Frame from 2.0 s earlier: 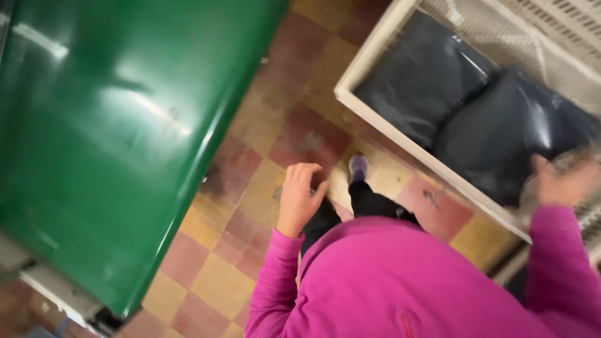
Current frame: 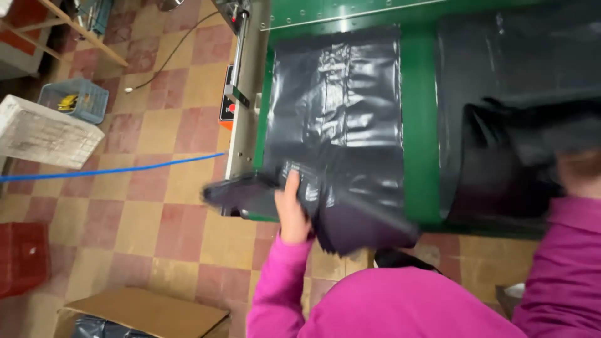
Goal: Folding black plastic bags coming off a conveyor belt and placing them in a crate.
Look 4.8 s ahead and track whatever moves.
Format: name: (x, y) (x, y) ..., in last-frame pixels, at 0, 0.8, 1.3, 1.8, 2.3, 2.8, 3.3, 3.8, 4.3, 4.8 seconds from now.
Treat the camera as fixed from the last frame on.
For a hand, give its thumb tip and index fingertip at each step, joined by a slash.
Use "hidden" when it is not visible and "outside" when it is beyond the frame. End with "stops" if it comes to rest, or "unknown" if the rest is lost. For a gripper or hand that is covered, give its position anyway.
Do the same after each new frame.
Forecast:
stack of black plastic bags: (329, 150) (345, 110) (342, 125) (354, 113) (361, 129) (351, 173) (362, 181) (394, 194) (381, 176) (349, 141)
stack of black plastic bags: hidden (469, 185) (469, 185) (469, 185) (469, 185) (469, 185) (469, 185) (469, 185) (469, 185) (536, 124)
left hand: (294, 173)/(298, 160) (274, 170)/(269, 171) (276, 177)/(271, 177) (284, 178)/(279, 182) (334, 143)/(325, 127) (267, 132)/(300, 136) (299, 226)/(298, 208) (341, 154)/(345, 182) (389, 138)/(382, 111) (467, 106)/(462, 69)

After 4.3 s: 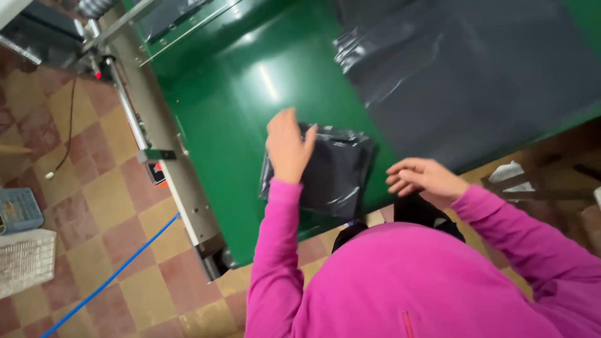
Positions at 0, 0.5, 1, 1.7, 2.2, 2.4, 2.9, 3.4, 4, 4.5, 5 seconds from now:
stack of black plastic bags: (324, 169) (278, 159) stops
stack of black plastic bags: (460, 75) (425, 59) (435, 57) (421, 47) (408, 53) (408, 53) (425, 82) (418, 94) (421, 90) (431, 85) (464, 101)
left hand: (313, 128)/(292, 108) (369, 51)/(346, 18) (395, 68)/(377, 29) (330, 10)/outside (352, 16)/outside (362, 14)/(373, 27) (334, 94)/(328, 96) (351, 147)/(341, 127) (376, 148)/(377, 133) (388, 164)/(387, 154) (430, 69)/(426, 99)
right hand: (402, 171)/(390, 174) outside (445, 24)/(436, 4) outside outside outside (498, 93)/(482, 80) (486, 100)/(488, 102) (485, 114)/(475, 95) (490, 119)/(478, 108) (482, 152)/(472, 146)

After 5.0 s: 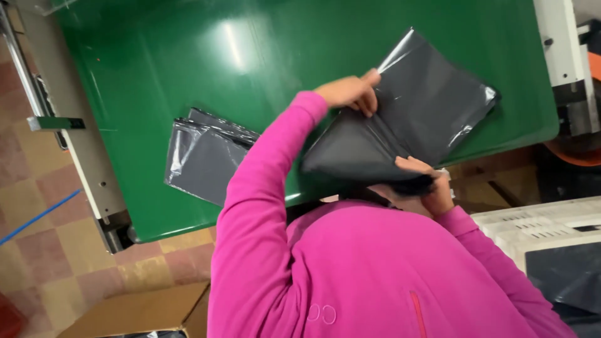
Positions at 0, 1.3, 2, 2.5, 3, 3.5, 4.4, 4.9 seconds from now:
stack of black plastic bags: (205, 158) (254, 140) (243, 97) (409, 156) hidden hidden hidden hidden
stack of black plastic bags: (408, 117) (358, 108) (277, 144) (410, 169) outside hidden hidden hidden
stack of black plastic bags: hidden hidden hidden (135, 89) (135, 89) (178, 204) (128, 176) (127, 165)
stack of black plastic bags: hidden hidden hidden outside (328, 100) (403, 142) (384, 178) (362, 69)
left hand: (378, 80)/(372, 109) (217, 130)/(204, 123) (240, 114)/(225, 103) (293, 192)/(287, 183) (293, 169)/(308, 156) (250, 179)/(218, 165) (251, 184)/(217, 167) (232, 222)/(225, 216)
right hand: (414, 172)/(406, 164) (388, 96)/(374, 88) (296, 125)/(316, 83) (455, 201)/(458, 186) (594, 234)/outside (349, 184)/(346, 174) (502, 238)/(482, 216) outside

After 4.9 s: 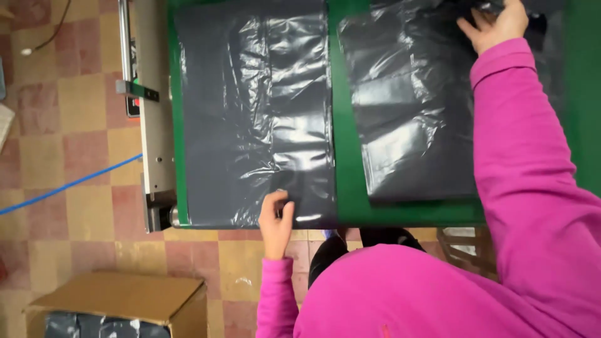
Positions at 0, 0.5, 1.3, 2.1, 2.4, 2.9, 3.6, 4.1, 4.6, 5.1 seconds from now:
stack of black plastic bags: (258, 117) (276, 132) (261, 257) (265, 110) (256, 94) (267, 107) (255, 172) (265, 196) (300, 186) (257, 161)
stack of black plastic bags: (423, 103) (443, 108) (461, 73) stops
left hand: (289, 204)/(284, 196) (234, 218)/(229, 208) (218, 328)/(216, 323) (195, 94)/(198, 90) (205, 100)/(191, 80) (264, 108)/(255, 89) (181, 144)/(200, 133) (243, 242)/(239, 237) (257, 163)/(247, 167) (339, 86)/(324, 70)
right hand: outside (492, 108)/(462, 111) (364, 289)/(373, 274) (332, 49)/(337, 55) (328, 21)/(336, 6) (329, 37)/(329, 21) (331, 201)/(324, 197) (252, 244)/(245, 223) (339, 205)/(325, 202) (496, 118)/(502, 113)

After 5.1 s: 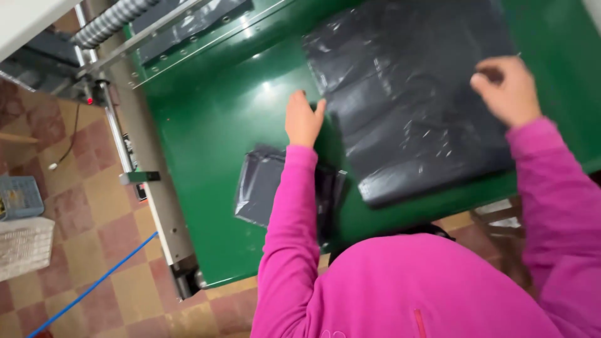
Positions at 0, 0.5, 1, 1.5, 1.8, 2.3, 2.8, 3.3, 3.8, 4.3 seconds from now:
stack of black plastic bags: (263, 186) (263, 186) (263, 186) (263, 186) (263, 186) (263, 186) (263, 186) (263, 186) (272, 143) (335, 202)
stack of black plastic bags: (418, 99) (421, 92) (421, 101) (436, 133) (432, 148) (466, 163) (486, 152) (357, 175) (315, 169) (354, 202)
left hand: (322, 103)/(303, 94) (326, 84)/(323, 85) (390, 92)/(384, 85) (318, 110)/(349, 117) (377, 188)/(355, 164) (450, 143)/(437, 165) (440, 130)/(429, 120) (293, 209)/(281, 203) (273, 158)/(251, 150) (313, 206)/(308, 200)
right hand: (477, 82)/(482, 75) (479, 65)/(493, 53) (441, 18)/(450, 13) (521, 152)/(508, 145) (503, 186)/(493, 170) (465, 223)/(459, 212) (515, 192)/(497, 184) (405, 185)/(408, 157) (336, 178)/(353, 144) (385, 196)/(391, 164)

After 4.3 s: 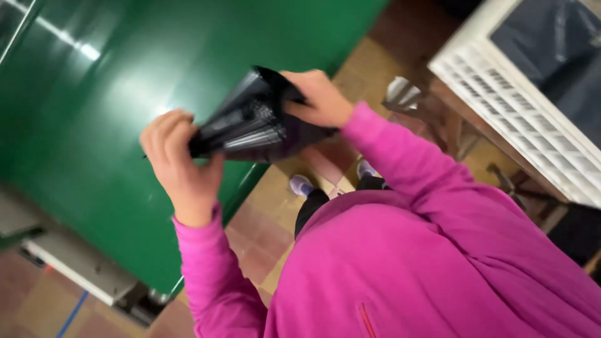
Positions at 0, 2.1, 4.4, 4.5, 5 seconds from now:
stack of black plastic bags: hidden (162, 184) (175, 141) (182, 144) (208, 165)
left hand: (217, 136)/(198, 124) (142, 226)/(137, 209) (115, 159)/(140, 145) (89, 179)/(129, 153) (147, 197)/(124, 197)

